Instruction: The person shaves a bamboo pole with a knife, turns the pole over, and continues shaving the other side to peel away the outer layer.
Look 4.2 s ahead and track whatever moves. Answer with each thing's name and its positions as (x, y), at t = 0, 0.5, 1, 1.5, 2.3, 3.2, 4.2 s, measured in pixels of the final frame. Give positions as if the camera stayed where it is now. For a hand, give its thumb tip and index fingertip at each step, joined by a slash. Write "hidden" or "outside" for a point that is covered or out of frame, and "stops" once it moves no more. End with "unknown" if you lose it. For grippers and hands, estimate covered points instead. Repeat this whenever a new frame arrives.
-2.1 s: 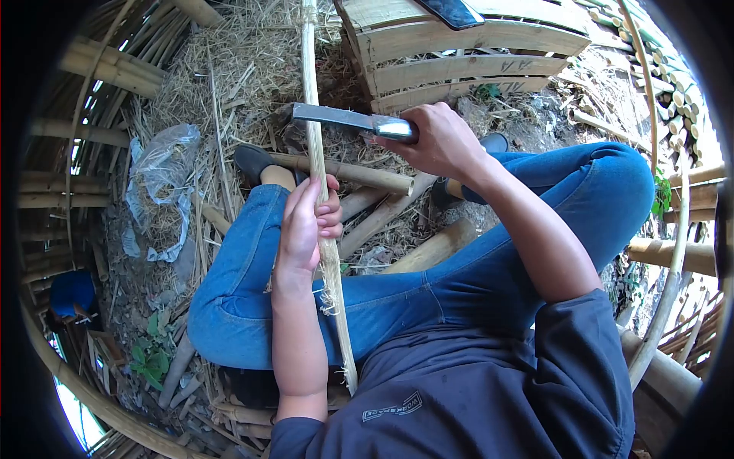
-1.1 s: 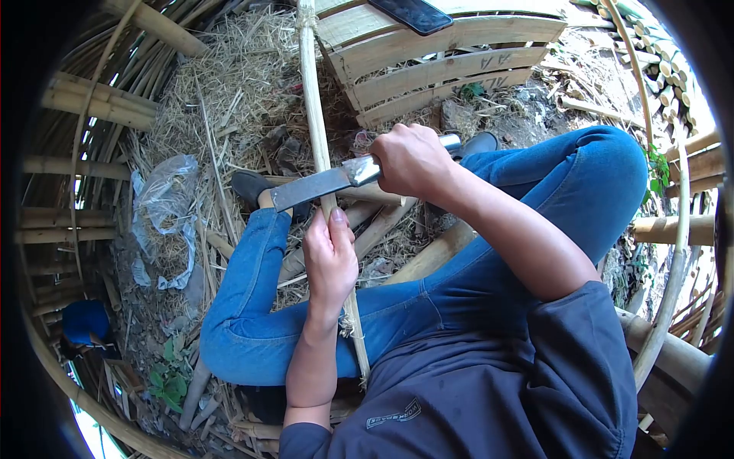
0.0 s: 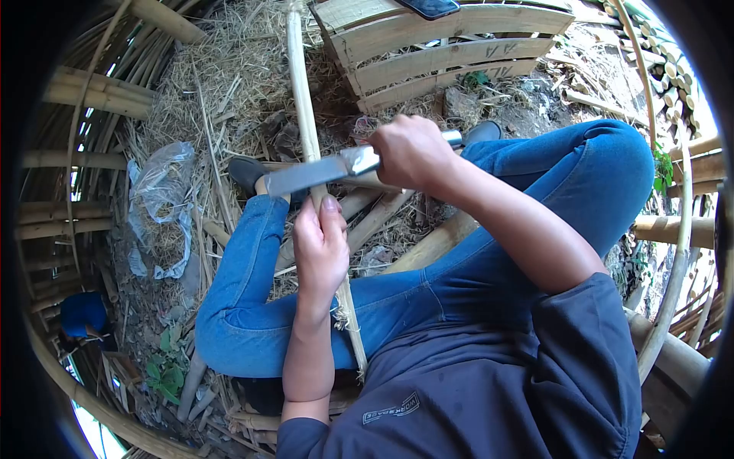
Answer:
long pale split bamboo pole: (315, 178) (320, 184) (326, 181) (320, 176) (315, 164) (340, 164) (312, 164)
broad knife with metal handle: (358, 161) (356, 162) (362, 150) (376, 121) (376, 111) (379, 109) (362, 166)
left hand: (328, 196)/(341, 211) (328, 194)/(339, 211) (334, 191)/(345, 208) (330, 194)/(342, 208) (328, 190)/(337, 204) (349, 208)/(356, 225) (322, 196)/(337, 209)
right hand: (386, 162)/(388, 156) (384, 154)/(386, 152) (390, 144)/(389, 144) (400, 129)/(402, 127) (400, 125)/(404, 117) (405, 115)/(409, 113) (390, 165)/(397, 160)

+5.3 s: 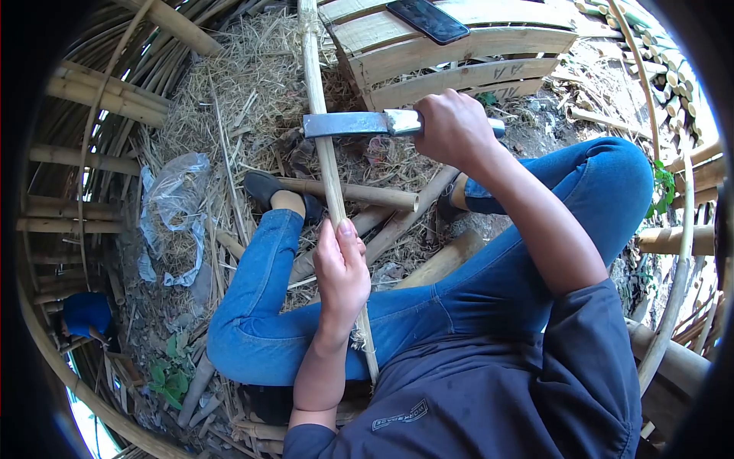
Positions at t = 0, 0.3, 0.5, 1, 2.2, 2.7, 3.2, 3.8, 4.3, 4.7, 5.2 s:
long pale split bamboo pole: (333, 186) (321, 187) (330, 187) (344, 186) (328, 187) (348, 190) (324, 194) (323, 188) (341, 194) (331, 196) (333, 193)
broad knife with metal handle: (399, 122) (393, 149) (378, 176) (397, 126) (382, 182) (408, 114) (379, 186) (378, 186) (394, 132) (376, 199) (374, 198)
left hand: (344, 221)/(356, 237) (332, 215)/(346, 229) (341, 215)/(346, 222) (354, 222)/(358, 231) (330, 212)/(347, 233) (349, 217)/(366, 241) (273, 213)/(339, 218) (319, 213)/(344, 232) (333, 221)/(359, 240) (344, 232)/(352, 219) (343, 223)/(356, 224)
right hand: (424, 130)/(427, 125) (416, 156)/(417, 149) (407, 176)/(410, 171) (422, 135)/(427, 130) (407, 182)/(405, 177) (424, 123)/(419, 118) (398, 190)/(400, 185) (404, 187)/(402, 180) (410, 141)/(404, 136) (398, 202)/(398, 196) (401, 195)/(405, 189)

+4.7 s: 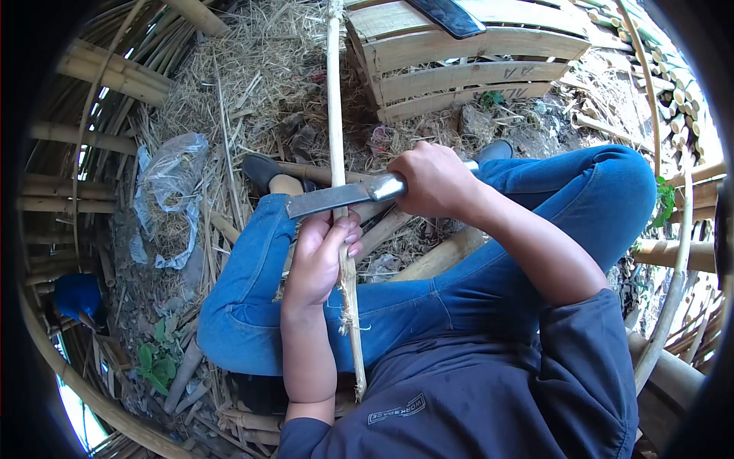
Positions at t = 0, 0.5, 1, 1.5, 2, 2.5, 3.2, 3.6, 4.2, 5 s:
long pale split bamboo pole: (338, 180) (340, 177) (345, 180) (331, 182) (344, 185) (323, 166) (314, 168) (339, 175) (332, 175) (324, 181)
broad knife with metal handle: (383, 187) (381, 185) (407, 122) (405, 139) (401, 161) (392, 179) (383, 183) (377, 196) (380, 175) (376, 198)
left hand: (349, 218)/(358, 205) (348, 208)/(362, 211) (356, 209)/(368, 207) (338, 215)/(350, 189) (347, 216)/(360, 191) (340, 217)/(353, 201) (339, 207)/(341, 213) (355, 218)/(357, 222) (347, 215)/(349, 217) (347, 221)/(351, 221)
right hand: (406, 192)/(405, 185) (409, 184)/(413, 179) (433, 133)/(436, 130) (421, 148)/(424, 141) (418, 168)/(419, 160) (411, 190)/(412, 177) (400, 193)/(403, 182) (404, 196)/(409, 189) (405, 178)/(408, 174) (401, 195)/(402, 191)

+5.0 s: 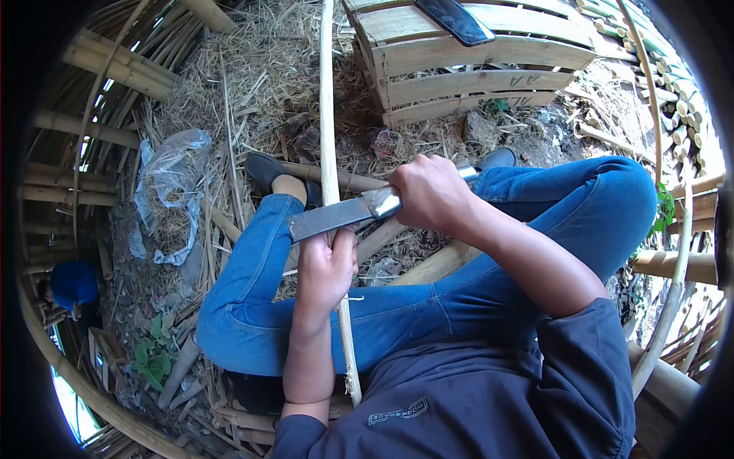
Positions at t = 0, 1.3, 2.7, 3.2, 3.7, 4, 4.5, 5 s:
long pale split bamboo pole: (330, 184) (331, 181) (282, 180) (310, 169) (326, 168) (324, 165) (330, 174) (329, 176)
broad knife with metal handle: (381, 202) (374, 201) (395, 159) (386, 184) (377, 190) (377, 184) (402, 149) (410, 119)
left hand: (352, 224)/(356, 225) (347, 222)/(351, 219) (305, 219)/(305, 201) (306, 215)/(327, 205) (324, 219)/(346, 220) (323, 221)/(345, 224) (324, 229)/(349, 232) (331, 231)/(352, 238)
right hand: (406, 200)/(407, 196) (402, 199)/(402, 191) (413, 166)/(407, 159) (401, 194)/(400, 184) (404, 192)/(403, 186) (399, 184)/(403, 178) (415, 157)/(409, 147) (425, 133)/(425, 127)

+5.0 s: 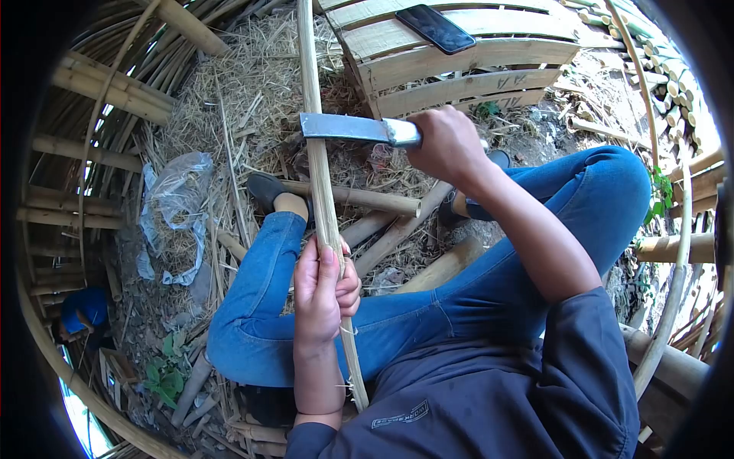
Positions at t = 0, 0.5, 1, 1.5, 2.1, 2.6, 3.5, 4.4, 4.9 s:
long pale split bamboo pole: (321, 193) (316, 193) (321, 191) (321, 194) (321, 191) (287, 185) (261, 176) (311, 209) (310, 212)
broad knife with metal handle: (397, 132) (376, 218) (394, 136) (369, 214) (376, 158) (453, 105) (457, 151) (391, 272) (387, 263)
left hand: (326, 244)/(347, 250) (309, 240)/(335, 241) (323, 238)/(340, 246) (320, 236)/(338, 233) (328, 246)/(343, 242) (294, 242)/(314, 231) (291, 270)/(307, 267) (344, 316)/(360, 315) (348, 316)/(355, 301)
right hand: (412, 144)/(411, 138) (400, 215)/(400, 206) (413, 151)/(416, 147) (395, 216)/(393, 208) (398, 167)/(396, 163) (484, 98)/(491, 84) (487, 120)/(480, 111) (411, 270)/(414, 251) (409, 260)/(409, 240)

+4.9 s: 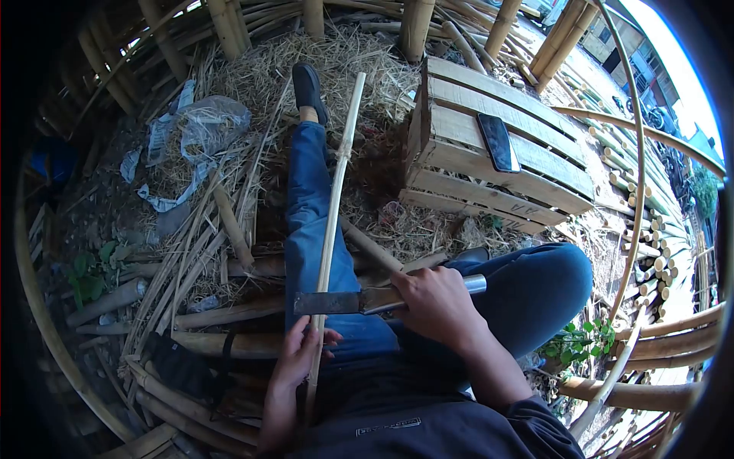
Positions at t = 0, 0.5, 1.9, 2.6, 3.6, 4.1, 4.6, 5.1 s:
long pale split bamboo pole: (331, 227) (345, 232) (335, 210) (342, 219) (316, 198) (310, 203) (315, 208) (377, 224)
broad knife with metal handle: (383, 299) (373, 277) (340, 232) (333, 263) (306, 249) (300, 257) (309, 264) (358, 298)
left hand: (318, 326)/(326, 316) (332, 334)/(335, 323) (280, 354)/(269, 340) (270, 371)/(262, 355) (265, 391)/(263, 377) (260, 391)/(264, 381) (265, 375)/(271, 366) (297, 335)/(319, 349)
right hand: (401, 305)/(408, 291) (373, 288)/(392, 285) (330, 251)/(330, 252) (322, 278)/(327, 272) (294, 273)/(307, 269) (289, 281)/(303, 276) (290, 283)/(304, 277) (325, 324)/(327, 323)

